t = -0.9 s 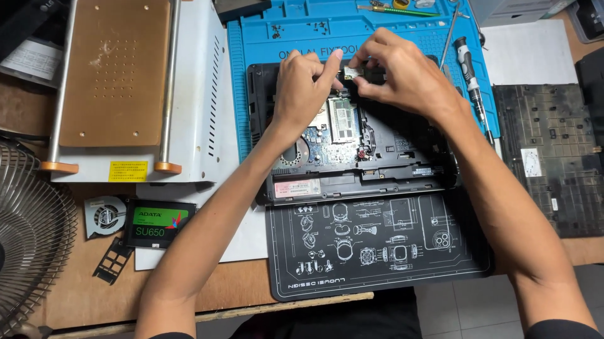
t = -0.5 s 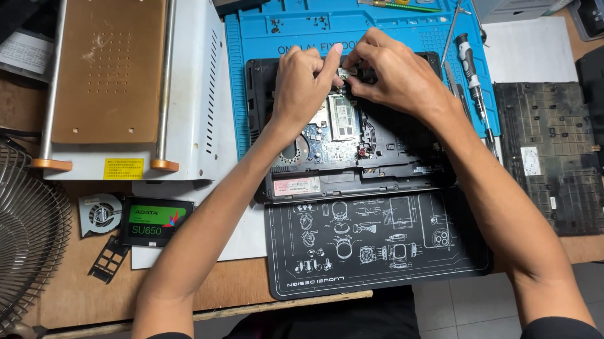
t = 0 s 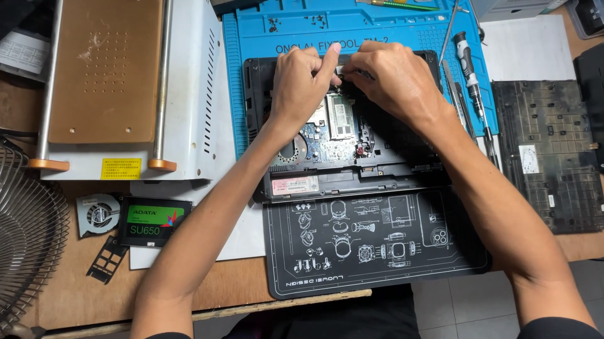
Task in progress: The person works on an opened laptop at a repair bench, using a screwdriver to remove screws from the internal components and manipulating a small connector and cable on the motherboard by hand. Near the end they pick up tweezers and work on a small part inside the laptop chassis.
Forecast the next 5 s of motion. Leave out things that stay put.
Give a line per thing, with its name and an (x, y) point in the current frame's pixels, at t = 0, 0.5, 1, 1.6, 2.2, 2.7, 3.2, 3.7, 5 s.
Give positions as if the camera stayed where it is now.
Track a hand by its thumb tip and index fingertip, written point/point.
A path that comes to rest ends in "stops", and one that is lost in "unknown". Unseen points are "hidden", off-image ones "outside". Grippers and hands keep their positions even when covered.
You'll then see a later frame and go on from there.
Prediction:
black screwdriver with blue cap: (490, 147) (490, 147) (490, 147) (490, 147) (490, 147) (490, 147) (521, 112) hidden hidden
white and gray precision screwdriver: (469, 75) (469, 75) (469, 75) (469, 75) (469, 75) (469, 75) (495, 67) (485, 58) (491, 57)
left hand: (341, 48)/(339, 88) (343, 48)/(345, 78) (345, 50)/(331, 89) (349, 56)/(338, 87) (348, 53)/(345, 74) (344, 53)/(341, 74) (345, 54)/(340, 76) (346, 54)/(342, 74) (349, 72)/(340, 82)
right hand: (350, 77)/(351, 74) (351, 70)/(349, 73) (454, 56)/(453, 51) (446, 83)/(449, 75) (521, 60)/(515, 64) (489, 131)/(496, 125) (520, 117)/(520, 110) (491, 85)/(490, 96) (493, 72)/(487, 62)

